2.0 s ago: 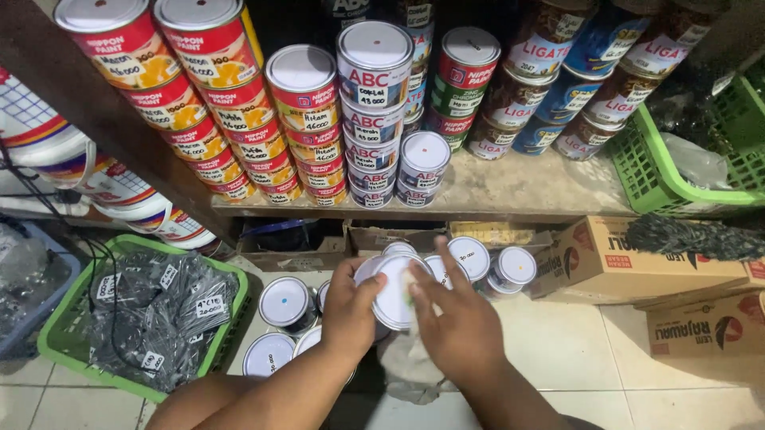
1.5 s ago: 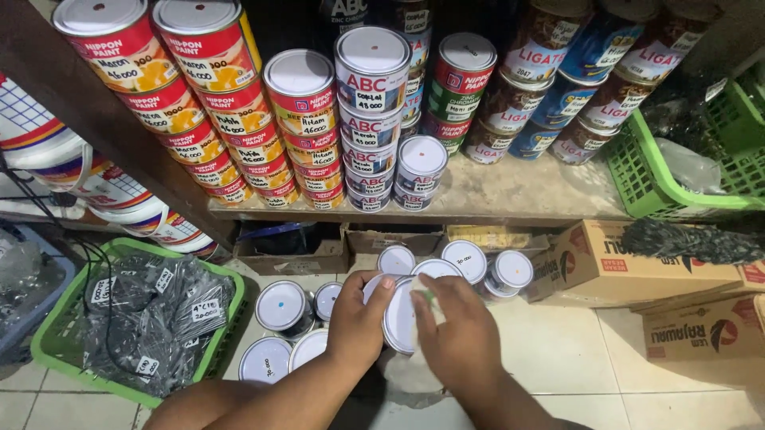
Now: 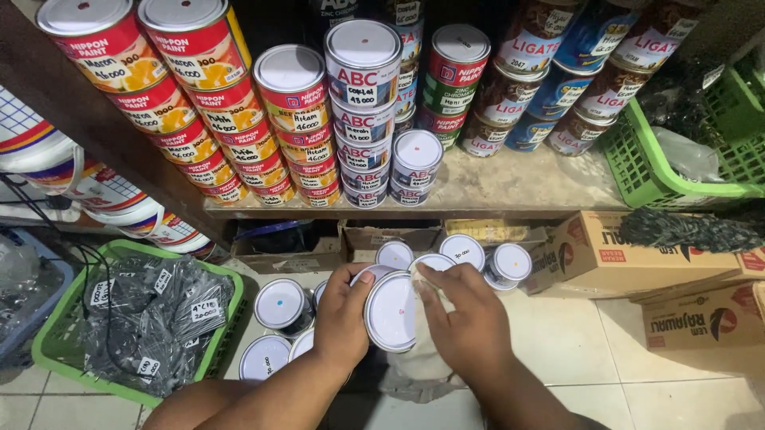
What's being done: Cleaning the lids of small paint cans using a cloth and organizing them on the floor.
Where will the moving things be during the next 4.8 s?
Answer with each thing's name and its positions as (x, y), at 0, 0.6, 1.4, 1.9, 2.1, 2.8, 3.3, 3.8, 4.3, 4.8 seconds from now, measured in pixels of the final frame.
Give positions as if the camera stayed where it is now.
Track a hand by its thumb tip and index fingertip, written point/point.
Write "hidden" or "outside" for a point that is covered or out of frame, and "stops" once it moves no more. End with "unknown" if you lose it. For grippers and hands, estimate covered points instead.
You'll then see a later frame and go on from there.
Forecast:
small ABC paint can with red dot on lid: (394, 312) (394, 312) (382, 289) (355, 264) (356, 265) (406, 265) (432, 235) (443, 135) (428, 128) (426, 129)
stained off-white cloth: (421, 361) (420, 362) (405, 359) (399, 349) (414, 316) stops
left hand: (366, 275)/(375, 271) (365, 275)/(373, 270) (355, 268)/(355, 268) (327, 244)/(334, 239) (331, 244)/(335, 241) (381, 246)/(383, 243) (388, 219)/(392, 210) (404, 172)/(408, 160) (416, 190)/(407, 164) (416, 187)/(405, 165)
right hand: (421, 289)/(419, 267) (428, 287)/(428, 271) (424, 282)/(411, 270) (408, 286)/(401, 270) (420, 279)/(404, 264) (404, 309)/(424, 222) (417, 266)/(455, 195) (427, 151)/(471, 108) (411, 142)/(447, 107) (406, 139)/(448, 107)

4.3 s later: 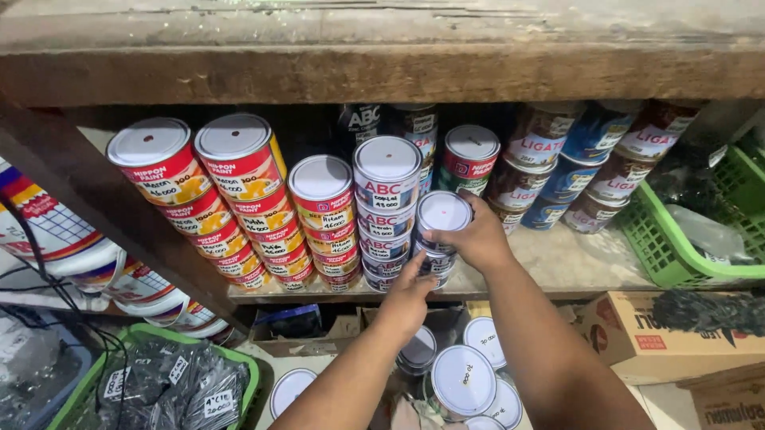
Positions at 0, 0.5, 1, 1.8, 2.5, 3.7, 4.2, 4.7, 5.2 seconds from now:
stained off-white cloth: (412, 417) (412, 417) (412, 417) (412, 417) (412, 417) (412, 417) (412, 417) outside outside
small ABC paint can with yellow dot on lid: (538, 351) (538, 351) (538, 351) (541, 341) (529, 348) (620, 361) outside outside outside
left hand: (433, 279)/(423, 251) (433, 279)/(420, 253) (477, 322)/(458, 295) (556, 400)/(545, 365) (506, 367)/(502, 370) (616, 347)/(570, 337) outside/(532, 393) outside/(351, 419) outside/(312, 394)
right hand: (426, 234)/(459, 197) (422, 231)/(459, 197) (489, 252)/(518, 224) (546, 332)/(541, 323) (534, 357)/(542, 346) (610, 328)/(597, 320) (573, 394)/(552, 392) outside/(427, 427) outside

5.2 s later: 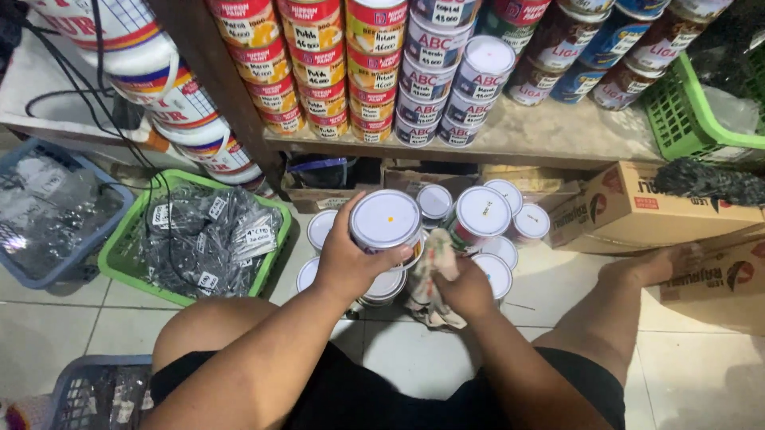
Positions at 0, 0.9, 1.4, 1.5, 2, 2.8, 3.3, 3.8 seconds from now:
stained off-white cloth: (433, 282) (498, 307) (452, 305) (453, 305) (435, 289) (440, 320) (469, 318) (445, 300)
small ABC paint can with yellow dot on lid: (386, 223) (468, 257) (433, 243) (433, 246) (397, 233) (426, 259) (439, 254) (412, 254)
left hand: (413, 247)/(366, 194) (495, 284)/(444, 221) (456, 264)/(418, 211) (459, 268)/(415, 210) (413, 256)/(385, 195) (442, 288)/(404, 232) (457, 288)/(414, 226) (428, 274)/(400, 225)
right hand: (432, 271)/(446, 263) (514, 267)/(521, 235) (471, 309)/(475, 257) (471, 281)/(480, 239) (441, 254)/(451, 216) (468, 318)/(460, 295) (488, 300)/(489, 288) (462, 274)/(461, 266)

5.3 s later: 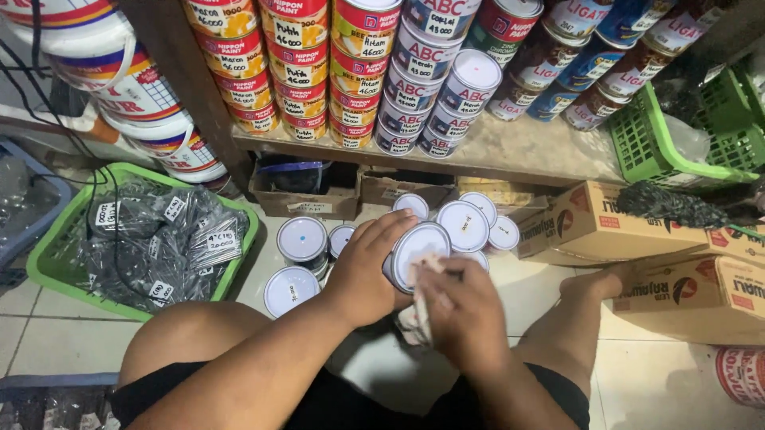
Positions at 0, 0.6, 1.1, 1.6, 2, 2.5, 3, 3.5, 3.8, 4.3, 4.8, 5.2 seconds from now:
stained off-white cloth: (418, 308) (419, 305) (423, 296) (419, 308) (420, 308) (410, 312) (406, 303) (391, 297) (396, 291) (397, 297) (402, 297) (404, 297)
small ABC paint can with yellow dot on lid: (417, 257) (413, 258) (418, 242) (406, 252) (403, 228) (414, 243) (406, 244) (406, 236) (406, 230) (404, 227) (399, 222) (402, 221)
left hand: (424, 289)/(416, 221) (400, 283)/(413, 218) (408, 273)/(422, 207) (415, 284)/(402, 211) (421, 268)/(397, 195) (416, 233)/(410, 215) (409, 235)/(405, 218) (384, 210)/(400, 223) (380, 203)/(408, 223) (396, 210)/(398, 219) (390, 207)/(397, 212) (392, 213)/(399, 212)
right hand: (425, 283)/(423, 272) (423, 252)/(430, 239) (438, 218)/(440, 215) (435, 234)/(436, 227) (460, 253)/(462, 242) (453, 254)/(457, 234) (438, 253)/(440, 235) (428, 264)/(432, 233) (434, 264)/(448, 226) (430, 250)/(438, 235) (434, 239)/(440, 224) (425, 244)/(430, 229)

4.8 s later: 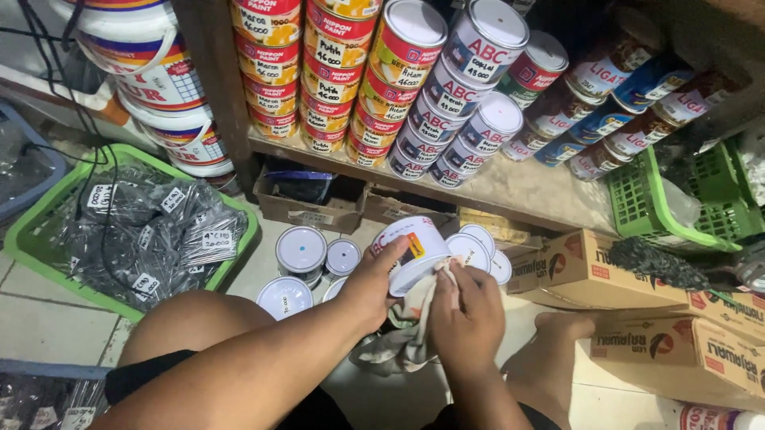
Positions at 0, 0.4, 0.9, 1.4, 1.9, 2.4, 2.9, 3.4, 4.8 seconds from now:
stained off-white cloth: (406, 331) (410, 332) (393, 330) (404, 337) (396, 345) (415, 374) (407, 370) (408, 364) (396, 348)
small ABC paint can with yellow dot on lid: (410, 253) (414, 252) (410, 255) (412, 257) (414, 260) (435, 319) (434, 313) (436, 305) (421, 271)
left hand: (405, 237)/(408, 242) (407, 244)/(410, 242) (409, 255)/(393, 236) (428, 295)/(402, 228) (425, 302)/(400, 227) (431, 357)/(449, 277) (422, 349)/(439, 268) (434, 342)/(432, 264) (421, 300)/(421, 247)
right hand: (444, 276)/(453, 262) (437, 280)/(444, 266) (413, 300)/(414, 291) (438, 290)/(445, 259) (416, 323)/(463, 258) (428, 319)/(420, 271) (436, 291)/(436, 264) (440, 293)/(442, 265) (435, 306)/(432, 277)

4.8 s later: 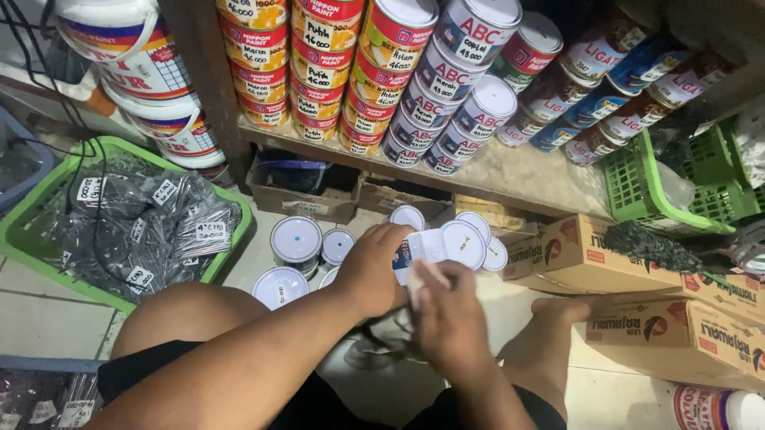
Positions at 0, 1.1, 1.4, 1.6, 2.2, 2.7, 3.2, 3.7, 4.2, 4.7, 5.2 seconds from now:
stained off-white cloth: (392, 331) (408, 332) (397, 337) (403, 337) (407, 339) (407, 335) (405, 334) (407, 338) (407, 339) (409, 338) (414, 341)
small ABC paint can with yellow dot on lid: (416, 254) (413, 283) (414, 267) (420, 268) (415, 265) (413, 261) (427, 269) (431, 272) stops
left hand: (417, 284)/(416, 230) (402, 300)/(427, 258) (402, 287)/(422, 246) (405, 289)/(426, 251) (414, 287)/(415, 239) (431, 289)/(403, 247) (408, 242)/(404, 254) (428, 268)/(416, 253) (427, 274)/(415, 253) (430, 275)/(415, 252) (443, 311)/(430, 235)
right hand: (431, 289)/(427, 260) (430, 265)/(434, 259) (416, 282)/(420, 281) (421, 278)/(426, 277) (429, 283)/(432, 284) (452, 279)/(450, 251) (433, 280)/(450, 249) (448, 281)/(459, 251) (448, 287)/(461, 253) (450, 286)/(461, 254) (473, 264)/(440, 258)

